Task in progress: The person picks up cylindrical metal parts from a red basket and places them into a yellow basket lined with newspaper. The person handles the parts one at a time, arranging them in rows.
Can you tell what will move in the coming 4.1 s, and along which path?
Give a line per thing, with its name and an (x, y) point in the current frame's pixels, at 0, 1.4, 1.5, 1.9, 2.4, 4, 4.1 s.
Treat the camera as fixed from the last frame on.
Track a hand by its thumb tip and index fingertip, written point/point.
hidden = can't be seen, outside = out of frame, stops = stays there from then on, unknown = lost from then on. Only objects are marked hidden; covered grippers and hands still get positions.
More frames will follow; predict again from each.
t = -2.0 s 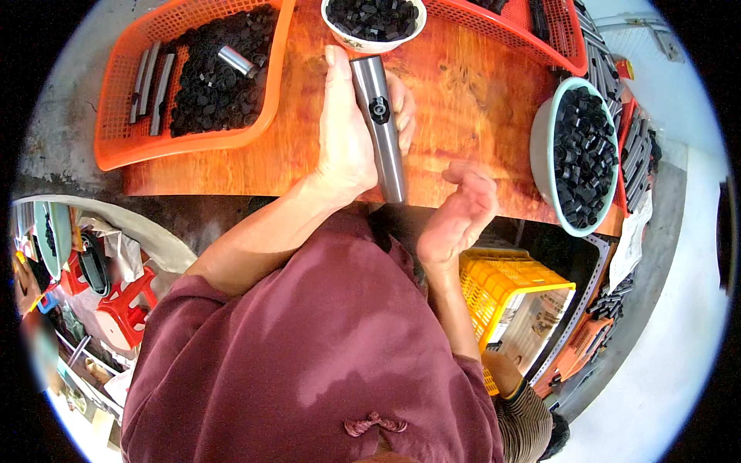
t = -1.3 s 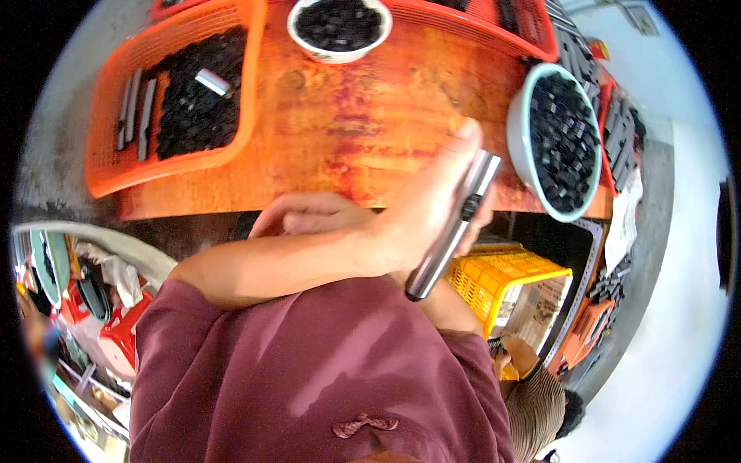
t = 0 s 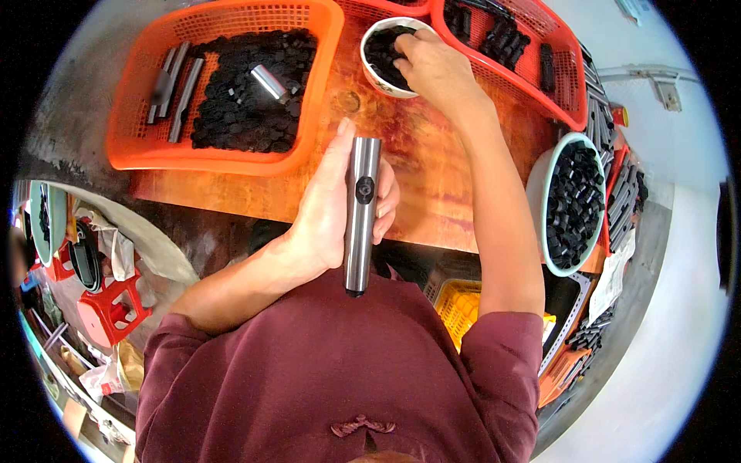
silver metal tube with black fitting: (361, 215) (371, 206) (369, 203) (387, 198) (395, 200) (395, 223) (396, 224)
small black plastic cap: hidden (461, 148) (470, 162) (435, 183) (422, 176) (406, 209) (406, 209)
left hand: (340, 121)/(375, 194) (338, 117)/(382, 169) (335, 111)/(382, 165) (361, 115)/(398, 151) (385, 122)/(412, 160) (392, 157)/(409, 188) (394, 157)/(408, 190)
right hand: (404, 58)/(406, 50) (467, 153)/(460, 133) (479, 167)/(477, 151) (442, 183)/(440, 169) (427, 181)/(423, 161) (413, 211)/(418, 200) (413, 212)/(418, 201)

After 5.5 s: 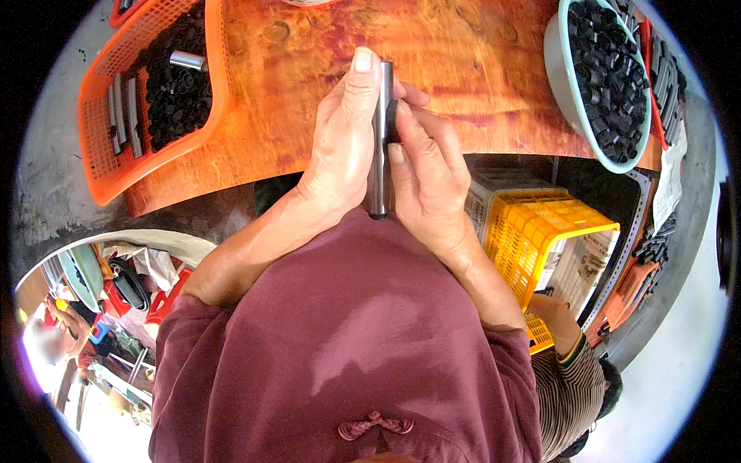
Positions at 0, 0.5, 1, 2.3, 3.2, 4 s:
silver metal tube with black fitting: (381, 139) (380, 141) (354, 125) (427, 175) (432, 160) (426, 167)
left hand: (356, 51)/(400, 95) (354, 55)/(398, 97) (316, 60)/(364, 89) (434, 129)/(426, 118) (439, 124)/(416, 113) (463, 94)/(466, 65)
right hand: (397, 143)/(397, 107) (392, 146)/(391, 109) (362, 149)/(371, 105) (432, 187)/(426, 153) (437, 172)/(429, 175) (430, 167)/(420, 182)

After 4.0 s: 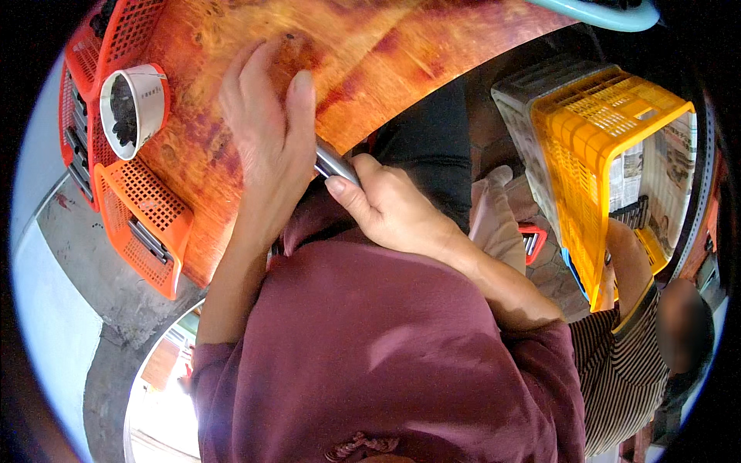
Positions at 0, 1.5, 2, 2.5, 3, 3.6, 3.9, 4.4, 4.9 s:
silver metal tube with black fitting: (344, 172) (342, 184) (331, 171) (336, 167) (302, 192) (249, 80) (172, 18) (216, 52) (186, 60)
left hand: (304, 82)/(279, 51) (309, 69)/(297, 17) (306, 61)/(303, 13) (309, 53)/(299, 4) (229, 188)/(227, 146) (282, 204)/(286, 188) (288, 162)/(293, 151) (204, 42)/(233, 35) (205, 38)/(186, 46)
right hand: (332, 182)/(358, 184) (323, 192)/(344, 187) (314, 184)/(342, 190) (316, 180)/(346, 182) (323, 209)/(340, 182) (306, 87)/(309, 35) (241, 12)/outside (300, 91)/(267, 29) (532, 189)/(536, 155)

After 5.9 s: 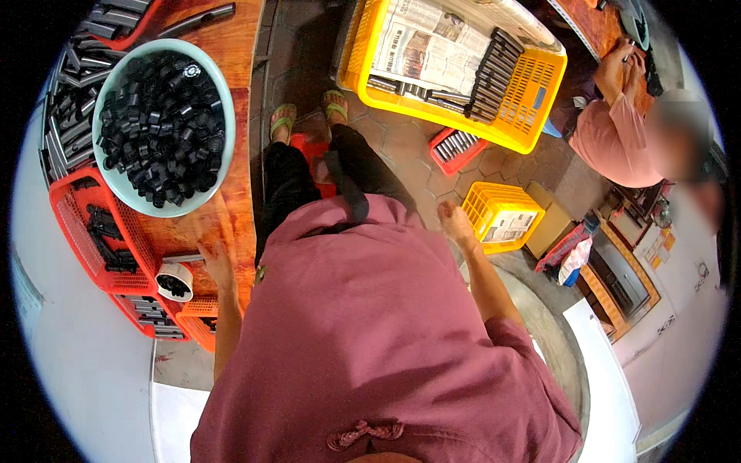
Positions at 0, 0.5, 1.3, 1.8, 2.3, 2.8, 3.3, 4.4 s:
red plastic basket: (459, 146) (459, 146) (459, 146) (459, 146) (459, 146) (459, 146) (459, 146) (460, 164)
left hand: (217, 241)/(198, 241) (241, 258)/(213, 258) (298, 181)/(292, 182) (300, 170)/(298, 174) (375, 249)/(366, 246) (448, 222)/(440, 216) (435, 186)/(428, 183) (436, 166)/(435, 162)
right hand: (438, 209)/(438, 208) (451, 181)/(449, 180) (437, 162)/(436, 156) (456, 204)/(453, 202) (476, 221)/(473, 220) (493, 231)/(489, 231) (473, 193)/(471, 194) (479, 162)/(474, 166)

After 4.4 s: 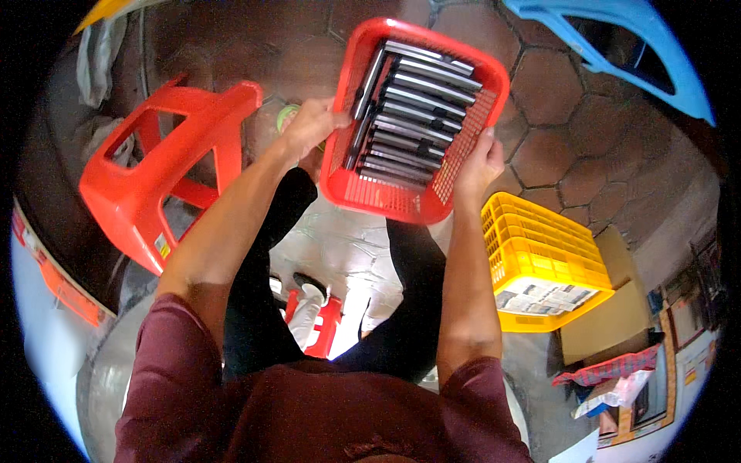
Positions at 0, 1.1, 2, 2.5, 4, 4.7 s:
red plastic basket: (413, 120) (180, 366) (73, 318) (57, 332) (49, 298) (43, 281)
left hand: (347, 122)/(355, 113) (207, 374)/(197, 345) (120, 347)/(107, 317) (99, 351)/(92, 333) (90, 329)/(87, 307) (80, 338)/(72, 286)
right hand: (488, 132)/(473, 143) (89, 363)/(117, 317) unknown

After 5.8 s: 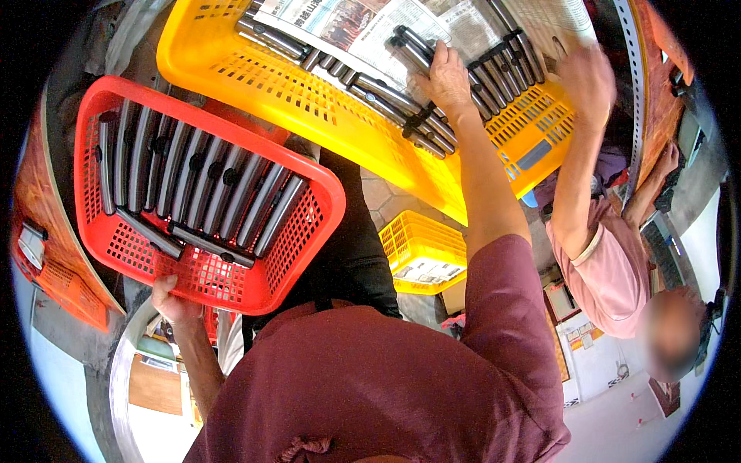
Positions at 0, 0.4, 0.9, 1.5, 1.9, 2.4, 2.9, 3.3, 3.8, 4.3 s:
silver metal tube with black fitting: hidden hidden hidden (464, 41) (459, 25) (476, 14) (481, 7) (483, 5) (485, 5) (493, 10)
right hand: (415, 76)/(440, 45) (423, 70)/(438, 54) (432, 55)/(443, 49) (463, 34)/(469, 30) (462, 28)/(481, 20) (472, 28)/(490, 34) (478, 23)/(492, 26) (482, 17)/(496, 20) (482, 14)/(500, 18) (496, 23)/(507, 22)

